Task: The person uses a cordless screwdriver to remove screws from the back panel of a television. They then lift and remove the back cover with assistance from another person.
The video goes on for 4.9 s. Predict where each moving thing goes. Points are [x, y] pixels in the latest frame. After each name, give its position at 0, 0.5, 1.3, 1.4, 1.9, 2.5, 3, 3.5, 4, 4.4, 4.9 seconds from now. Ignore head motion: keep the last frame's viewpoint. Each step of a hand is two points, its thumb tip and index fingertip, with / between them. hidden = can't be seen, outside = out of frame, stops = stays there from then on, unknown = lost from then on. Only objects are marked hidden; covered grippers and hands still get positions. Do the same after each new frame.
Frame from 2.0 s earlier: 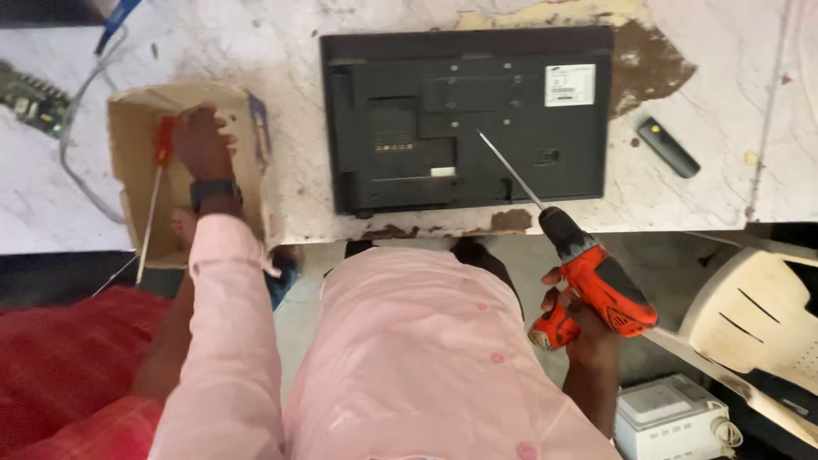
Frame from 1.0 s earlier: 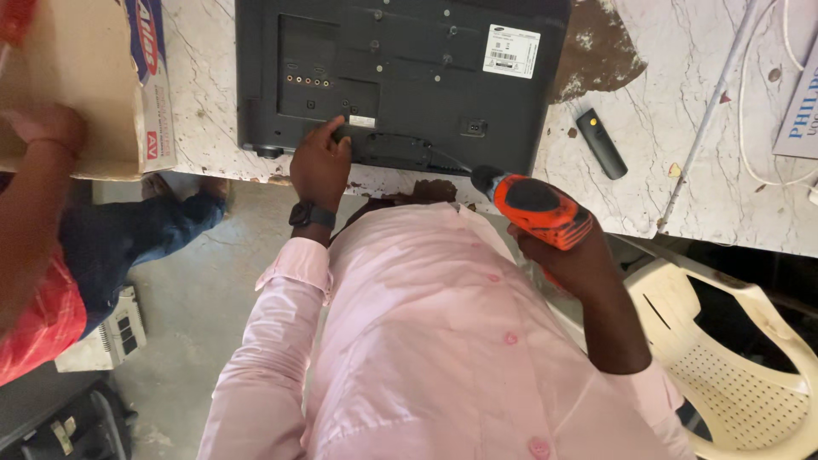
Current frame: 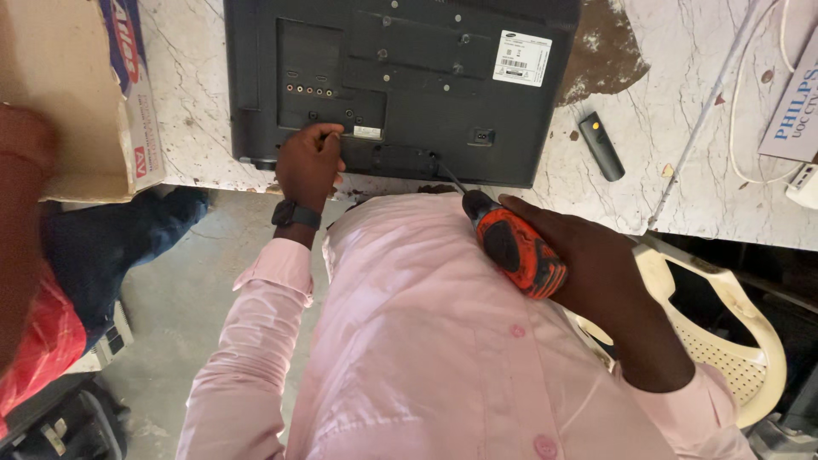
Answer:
orange and black cordless screwdriver: [514, 245] [530, 226] [519, 231] [515, 244] [527, 222] [533, 215] [550, 217] [586, 252] [550, 222] [509, 210] [460, 236]
left hand: [335, 136]/[342, 130] [337, 134]/[343, 129] [337, 135]/[343, 129] [337, 134]/[343, 129] [336, 135]/[343, 129] [337, 132]/[343, 126] [340, 132]/[342, 126] [398, 150]/[415, 167] [318, 127]/[334, 124] stops
right hand: [511, 262]/[511, 196] [524, 258]/[526, 193] [511, 259]/[514, 188] [516, 267]/[505, 193] [517, 249]/[519, 185] [518, 240]/[524, 184] [534, 251]/[539, 199] [568, 293]/[553, 258] [536, 262]/[522, 230] [495, 243]/[492, 190] [457, 256]/[446, 185]

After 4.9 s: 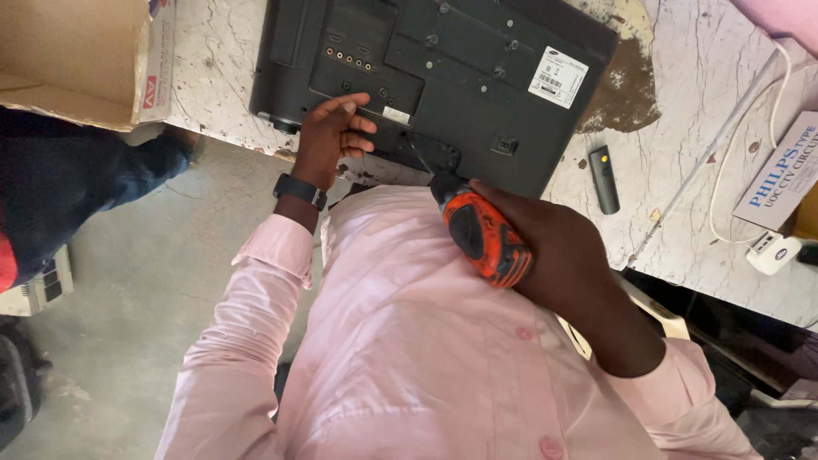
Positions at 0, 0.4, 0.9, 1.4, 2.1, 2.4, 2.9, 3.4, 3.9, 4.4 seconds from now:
orange and black cordless screwdriver: [482, 234] [497, 197] [495, 202] [491, 208] [506, 196] [508, 204] [546, 220] [509, 205] [478, 205] [496, 204]
right hand: [475, 253]/[478, 181] [474, 231]/[498, 143] [477, 226]/[489, 162] [475, 234]/[486, 170] [483, 227]/[494, 164] [486, 234]/[499, 177] [520, 252]/[531, 196] [492, 236]/[503, 176] [469, 231]/[473, 162] [486, 227]/[491, 166]

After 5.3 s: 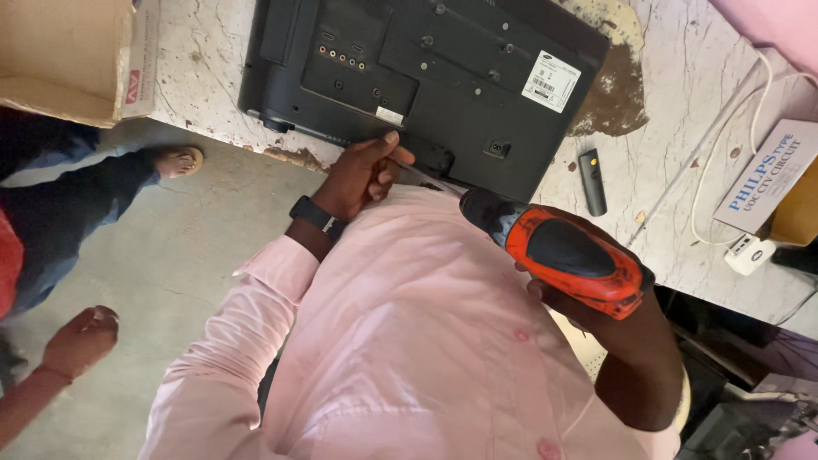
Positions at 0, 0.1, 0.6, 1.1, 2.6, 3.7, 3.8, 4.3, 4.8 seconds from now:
orange and black cordless screwdriver: [565, 256] [567, 252] [552, 220] [493, 170] [430, 28] [549, 135] [559, 167] [614, 214] [592, 194]
left hand: [392, 133]/[406, 162] [388, 134]/[399, 159] [310, 77]/[318, 109] [322, 75]/[316, 108] [327, 71]/[324, 104] [334, 74]/[379, 91] [349, 76]/[391, 97] [357, 79]/[376, 80] [347, 97]/[359, 97]
right hand: [540, 288]/[541, 244] [539, 285]/[540, 248] [524, 251]/[537, 206] [472, 200]/[489, 150] [461, 88]/[447, 8] [533, 208]/[531, 123] [548, 230]/[549, 160] [578, 250]/[573, 215] [554, 223]/[566, 187]

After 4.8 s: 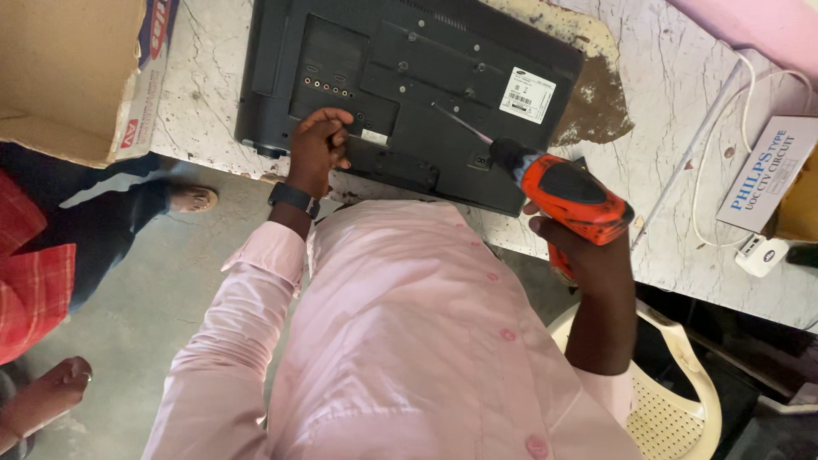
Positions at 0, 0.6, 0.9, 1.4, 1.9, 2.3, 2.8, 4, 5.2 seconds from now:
orange and black cordless screwdriver: [569, 194] [572, 208] [576, 267] [541, 261] [546, 257] [612, 310] [608, 276] [612, 225] [597, 220]
left hand: [336, 121]/[348, 119] [337, 119]/[350, 119] [334, 118]/[346, 117] [319, 104]/[332, 102] [322, 102]/[335, 100] [319, 105]/[332, 104] [366, 149]/[381, 142] [444, 203]/[451, 210] [436, 214]/[442, 218]
right hand: [535, 225]/[543, 189] [540, 235]/[549, 201] [546, 288]/[551, 263] [523, 286]/[527, 245] [531, 287]/[528, 251] [585, 326]/[590, 301] [588, 292]/[600, 264] [594, 256]/[610, 211] [581, 256]/[590, 214]

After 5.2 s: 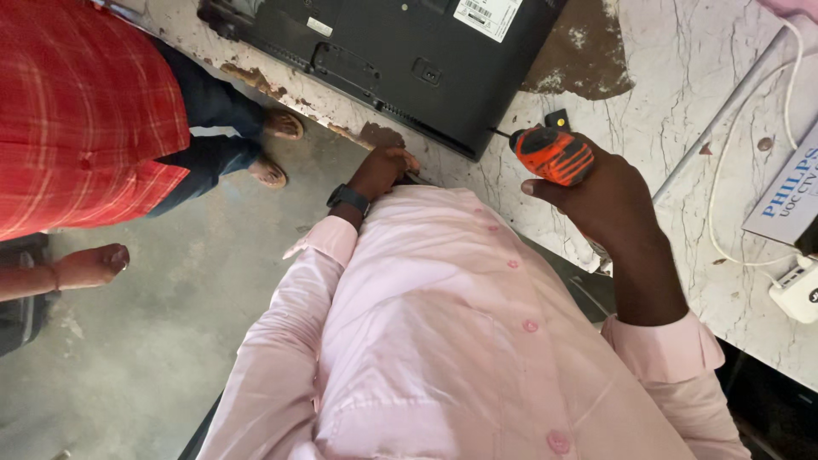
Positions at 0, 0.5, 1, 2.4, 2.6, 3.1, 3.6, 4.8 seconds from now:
orange and black cordless screwdriver: [551, 153] [560, 131] [561, 131] [554, 130] [557, 130] [657, 193] [671, 257] [515, 46]
left hand: [409, 160]/[417, 167] [417, 163]/[425, 172] [418, 169]/[425, 178] [420, 169]/[428, 179] [418, 171]/[427, 179] [462, 151]/[472, 170] [478, 89]/[456, 125] [451, 82]/[436, 94]
right hand: [523, 191]/[548, 150] [555, 172]/[564, 136] [539, 170]/[554, 148] [534, 171]/[549, 144] [534, 170]/[551, 145] [617, 227]/[624, 186] [619, 289]/[628, 261] [469, 72]/[500, 33]

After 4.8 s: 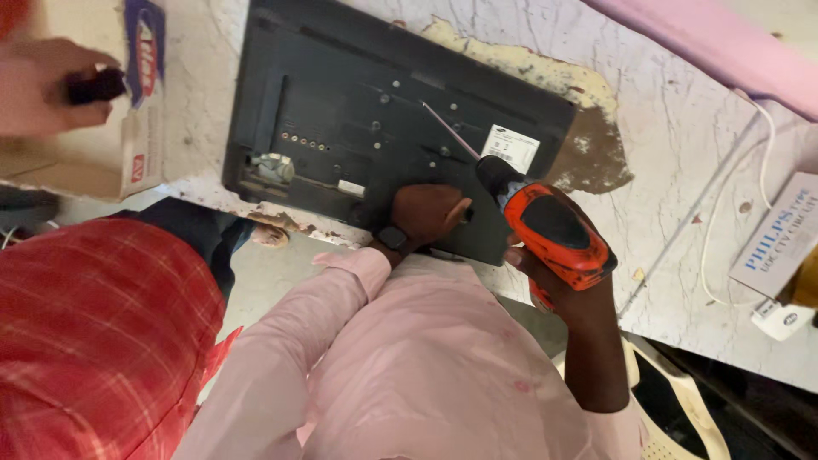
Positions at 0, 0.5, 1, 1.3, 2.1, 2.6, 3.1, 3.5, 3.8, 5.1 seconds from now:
orange and black cordless screwdriver: [551, 230] [495, 235] [507, 252] [537, 299] [515, 341] [535, 333] [533, 300] [533, 299] [529, 303] [546, 247]
left hand: [469, 202]/[453, 208] [469, 210]/[461, 204] [473, 200]/[464, 196] [426, 215]/[425, 230] [126, 71]/[138, 43] outside [151, 21]/[122, 9] [447, 195]/[457, 194] [451, 184]/[466, 182] [442, 181]/[449, 187]
right hand: [510, 254]/[533, 210] [459, 267]/[478, 205] [473, 280]/[483, 254] [504, 320]/[506, 303] [482, 339]/[486, 326] [480, 335]/[485, 323] [496, 314]/[500, 299] [500, 311]/[507, 297] [499, 314]/[507, 295] [536, 282]/[541, 216]

